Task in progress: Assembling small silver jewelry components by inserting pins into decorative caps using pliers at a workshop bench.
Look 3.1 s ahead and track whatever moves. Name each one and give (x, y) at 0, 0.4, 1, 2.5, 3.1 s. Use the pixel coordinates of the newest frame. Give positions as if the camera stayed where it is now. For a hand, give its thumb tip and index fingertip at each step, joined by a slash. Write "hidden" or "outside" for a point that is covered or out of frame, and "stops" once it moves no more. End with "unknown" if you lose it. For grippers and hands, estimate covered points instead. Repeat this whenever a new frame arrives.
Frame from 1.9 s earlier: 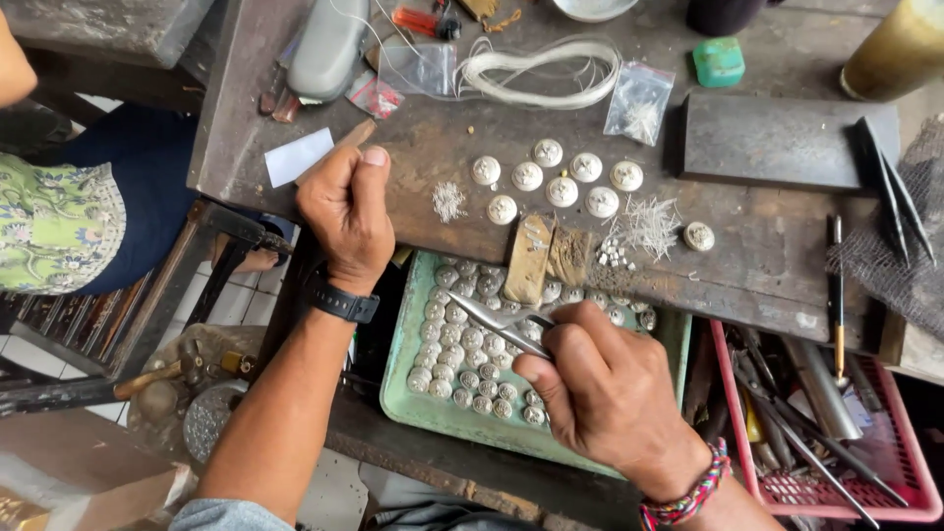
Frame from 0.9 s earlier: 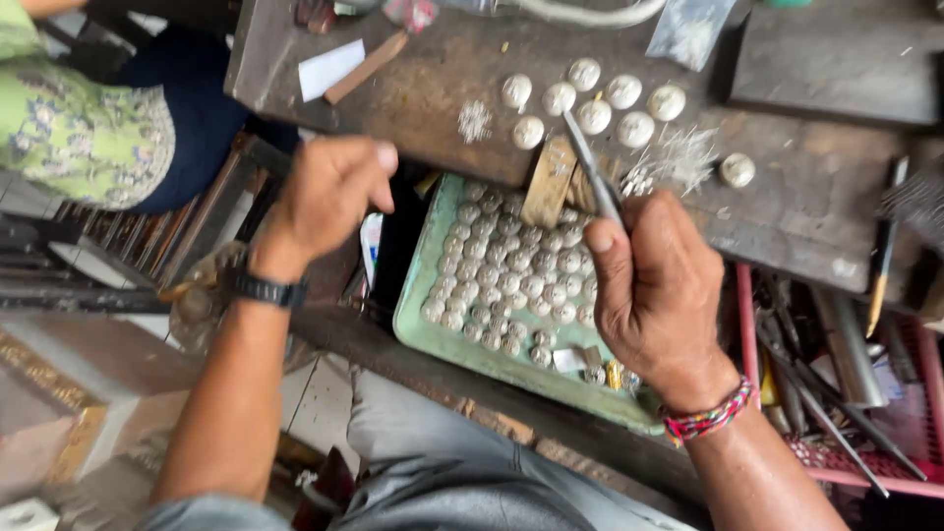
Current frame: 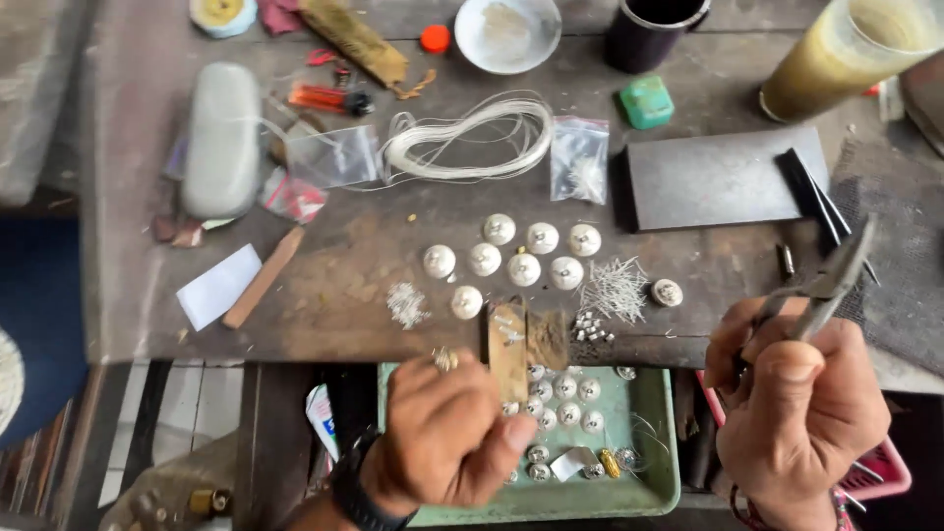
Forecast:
steel needle-nose pliers: (830, 288) (740, 298) (697, 299) (567, 367) (560, 398)
left hand: (521, 423)/(476, 444) (545, 424)/(495, 449) (491, 408)/(505, 433) (478, 379)/(470, 321) (473, 345)/(480, 347)
right hand: (789, 353)/(763, 378) (740, 342)/(758, 360) (724, 329)/(770, 356) (600, 422)/(612, 446) (631, 408)/(593, 414)

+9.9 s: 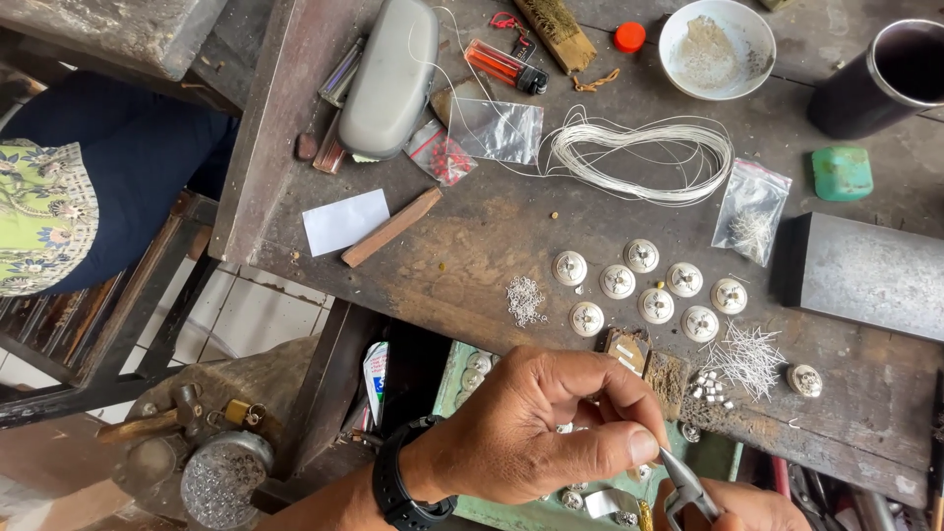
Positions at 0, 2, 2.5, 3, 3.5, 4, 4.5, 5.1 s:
steel needle-nose pliers: (684, 482) hidden (695, 478) (690, 467) (689, 463) (694, 479) (705, 489) (695, 475)
left hand: (646, 440)/(656, 443) (656, 430)/(659, 428) (663, 444)/(677, 433) (665, 442)/(682, 428) (666, 433)/(681, 428) (669, 447)/(683, 445) (660, 442)/(691, 452) (671, 439)/(688, 436)

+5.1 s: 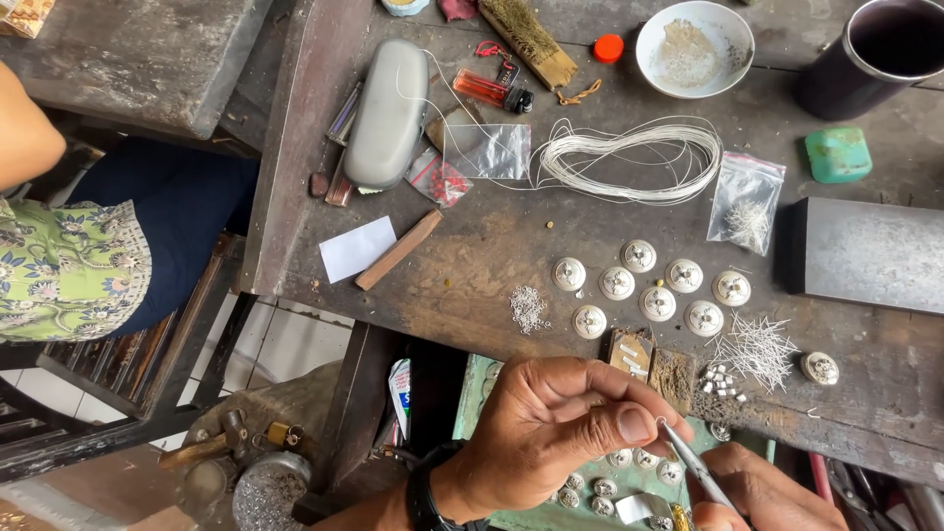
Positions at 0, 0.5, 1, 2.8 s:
left hand: (648, 424)/(668, 422) (648, 425)/(666, 423) (642, 421)/(668, 425) (633, 395)/(648, 411)
right hand: (695, 475)/outside (680, 475)/outside (675, 509)/(658, 512) unknown

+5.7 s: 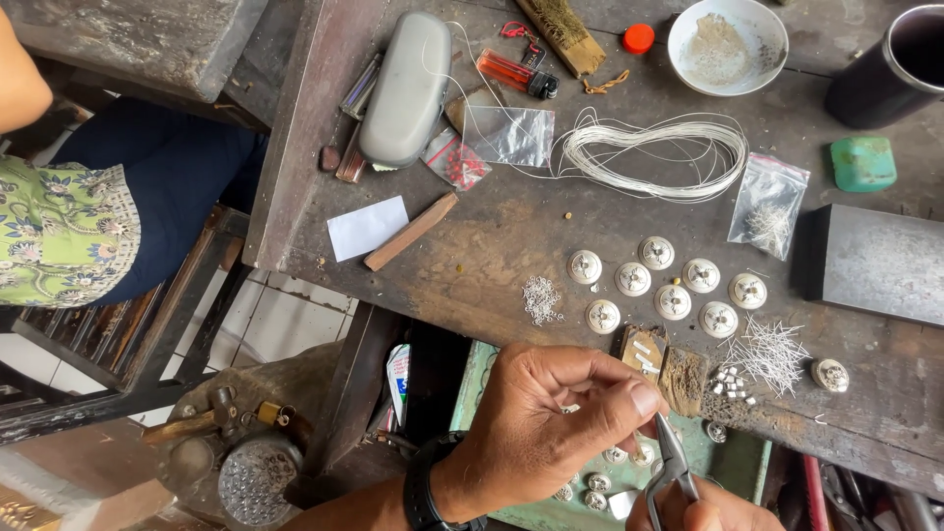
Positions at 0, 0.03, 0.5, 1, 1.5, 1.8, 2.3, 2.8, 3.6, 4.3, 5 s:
steel needle-nose pliers: hidden hidden (676, 457) (675, 441) (676, 442) (674, 442) (675, 442) (679, 444) (672, 468) (868, 431) (820, 440)
left hand: (651, 397)/(655, 410) (651, 398)/(656, 411) (647, 390)/(657, 403) (647, 385)/(657, 391) (650, 383)/(662, 394) (642, 375)/(656, 396) (648, 375)/(664, 399) (651, 382)/(654, 399) (539, 294)/(546, 303) (712, 435)/(637, 454) (698, 427)/(633, 447)

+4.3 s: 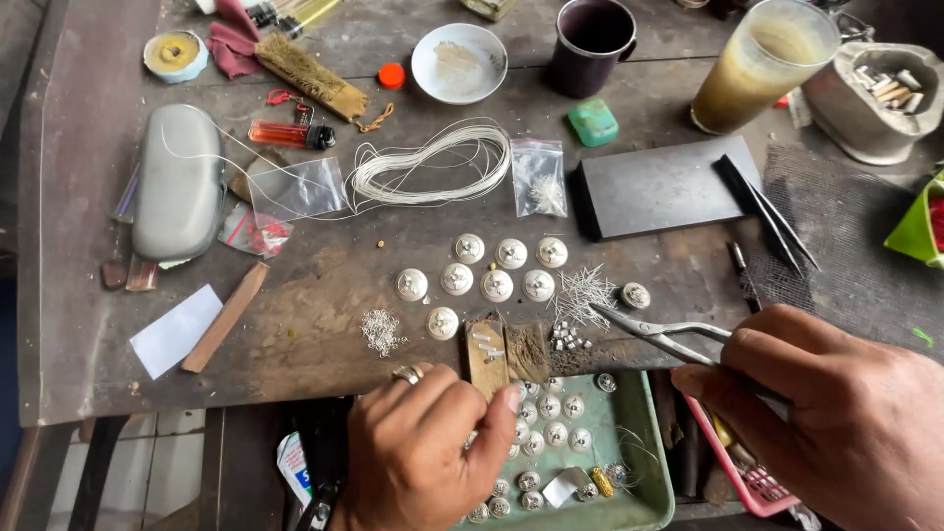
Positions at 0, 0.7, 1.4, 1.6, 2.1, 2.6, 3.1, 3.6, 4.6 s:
steel needle-nose pliers: (642, 327) (642, 351) (633, 343) (630, 344) (602, 384) (588, 423) (631, 455) (605, 510) (668, 450)
thin silver pin: hidden hidden hidden hidden (542, 359) (530, 419) hidden hidden hidden
left hand: (511, 387)/(459, 435) (515, 386)/(471, 430) (510, 380)/(467, 428) (511, 378)/(471, 425) (511, 389)/(509, 354) (516, 422)/(523, 421) (579, 479)/(587, 464) (584, 481)/(592, 465) (594, 466)/(590, 456)
right hand: (686, 372)/(746, 403) (672, 380)/(711, 387) (659, 372)/(718, 404) (663, 376)/(719, 405) (646, 413)/(691, 422) (639, 461)/(690, 460) (612, 506)/outside (618, 511)/outside (643, 480)/(703, 511)

